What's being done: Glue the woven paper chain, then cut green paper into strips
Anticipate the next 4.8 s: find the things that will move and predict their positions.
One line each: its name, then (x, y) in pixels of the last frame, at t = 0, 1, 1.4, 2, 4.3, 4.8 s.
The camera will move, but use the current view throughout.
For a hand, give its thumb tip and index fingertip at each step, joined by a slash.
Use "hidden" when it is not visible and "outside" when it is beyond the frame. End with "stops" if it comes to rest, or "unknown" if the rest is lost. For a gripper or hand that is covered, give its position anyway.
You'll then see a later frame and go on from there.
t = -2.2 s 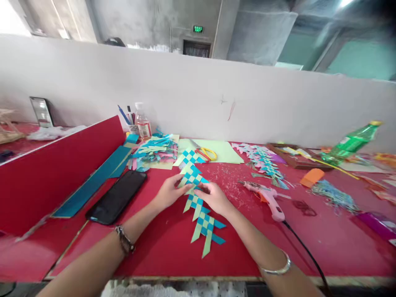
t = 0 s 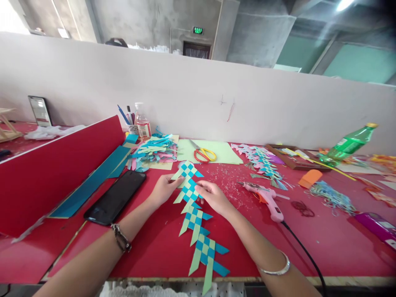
teal and green woven paper chain: (196, 214) (196, 216) (188, 196) (191, 200) (200, 213) (200, 213)
pink hot glue gun: (265, 196) (265, 196) (265, 196) (265, 196) (245, 161) (236, 165)
left hand: (187, 177)/(186, 185) (191, 184)/(187, 192) (177, 171)/(174, 174) (172, 193)/(167, 183) (196, 167)/(195, 162) (176, 161)/(173, 162)
right hand: (195, 186)/(193, 191) (195, 188)/(197, 196) (193, 196)/(190, 185) (206, 198)/(198, 194) (247, 166)/(247, 164) unknown

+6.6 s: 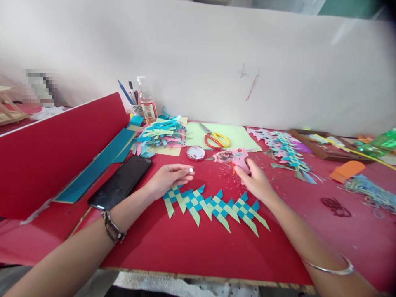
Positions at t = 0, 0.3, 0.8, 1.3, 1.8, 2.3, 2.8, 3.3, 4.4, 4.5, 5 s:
small googly eye: (191, 171) (192, 170) (192, 170) (193, 170) (193, 171) (192, 171) (192, 169) (166, 174) (165, 189) stops
left hand: (191, 170)/(192, 170) (192, 171)/(192, 171) (193, 170)/(192, 170) (193, 170)/(193, 171) (194, 170)/(193, 171) (194, 170)/(194, 171) (194, 170)/(192, 171) (167, 175)/(167, 175) (163, 192)/(167, 187) (160, 192)/(166, 186) (158, 195)/(162, 191)
right hand: (235, 167)/(237, 164) (232, 168)/(233, 166) (225, 175)/(235, 171) (226, 174)/(234, 168) (227, 175)/(235, 172) (227, 176)/(236, 173) (229, 174)/(235, 166) (235, 172)/(239, 163) (236, 172)/(243, 167) (235, 172)/(243, 167) (236, 172)/(240, 165)

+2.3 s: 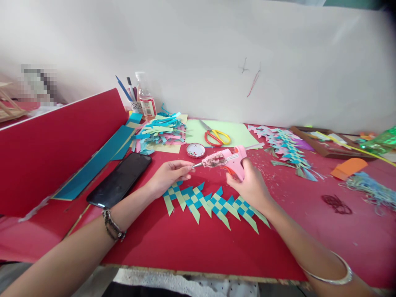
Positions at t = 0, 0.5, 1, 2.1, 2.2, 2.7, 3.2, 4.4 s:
pink hot glue gun: (230, 158) (233, 156) (241, 153) (242, 153) (242, 153) (241, 153) (240, 153) (244, 153)
small googly eye: (192, 168) (191, 166) (165, 171) (165, 187) (164, 187) (164, 188) stops
left hand: (193, 167)/(193, 169) (193, 167)/(191, 168) (166, 172)/(166, 173) (162, 190)/(166, 184) (159, 189)/(165, 183) (157, 192)/(162, 189) (157, 189)/(163, 187) (163, 190)/(162, 191)
right hand: (227, 173)/(236, 170) (229, 171)/(235, 163) (235, 169)/(240, 160) (236, 169)/(243, 164) (235, 169)/(243, 164) (236, 169)/(241, 162) (235, 169)/(240, 163) (236, 166)/(244, 161)

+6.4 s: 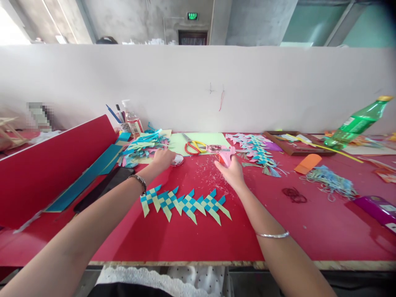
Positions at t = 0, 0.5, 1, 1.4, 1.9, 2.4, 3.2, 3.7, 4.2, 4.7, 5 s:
pink hot glue gun: (224, 153) (224, 153) (224, 153) (223, 153) (220, 155) (219, 156) (219, 156) (216, 157) (203, 164) (192, 181) (191, 181)
left hand: (174, 162)/(173, 157) (176, 162)/(174, 158) (174, 157)/(173, 154) (172, 159)/(171, 161) (160, 173)/(159, 175) (159, 158)/(160, 163) (152, 167)/(150, 166) (151, 174)/(150, 175) (156, 181)/(156, 182) (154, 177)/(154, 177) (155, 177)/(155, 178)
right hand: (216, 161)/(224, 158) (217, 161)/(224, 158) (217, 161)/(224, 158) (216, 162)/(223, 160) (214, 164)/(221, 161) (212, 165)/(220, 162) (212, 166)/(220, 162) (210, 167)/(218, 163) (199, 177)/(207, 170) (191, 192)/(196, 182) (192, 192)/(195, 183)

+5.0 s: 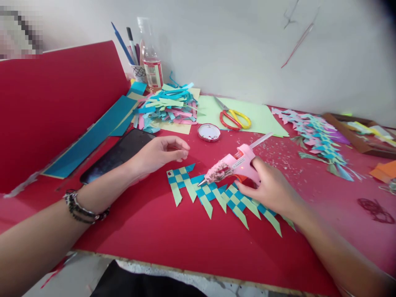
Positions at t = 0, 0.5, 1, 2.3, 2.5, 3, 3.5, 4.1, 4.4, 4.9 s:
pink hot glue gun: (236, 165) (236, 165) (240, 161) (278, 153) stops
left hand: (190, 153)/(188, 153) (192, 156)/(189, 154) (192, 155)/(191, 154) (189, 156)/(202, 158) (189, 155)/(203, 159) (189, 153)/(196, 150) (189, 153)/(196, 153) (191, 156)/(196, 157) stops
right hand: (236, 181)/(241, 169) (238, 179)/(240, 172) (239, 177)/(246, 168) (205, 170)/(197, 169) (205, 173)/(198, 173) (201, 185)/(198, 186) (200, 187)/(195, 189) (204, 186)/(198, 191) stops

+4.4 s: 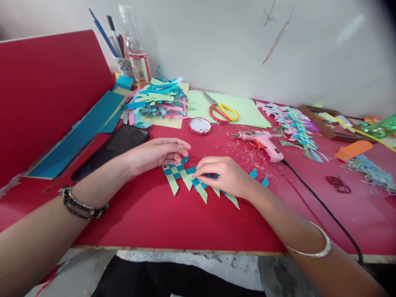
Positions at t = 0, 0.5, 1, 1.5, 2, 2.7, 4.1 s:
pink hot glue gun: (261, 141) (261, 141) (261, 141) (261, 141) (262, 140) (264, 140) (232, 156)
left hand: (185, 149)/(190, 149) (186, 149)/(190, 150) (186, 149)/(190, 150) (186, 149)/(188, 149) (182, 147)/(185, 147) (180, 148)/(179, 150) (186, 153)/(187, 152)
right hand: (199, 176)/(194, 180) (198, 178)/(193, 182) (197, 178)/(193, 183) (209, 159)/(203, 161) (271, 138)/(273, 138) (265, 145)/(268, 152) (238, 170)/(237, 150)

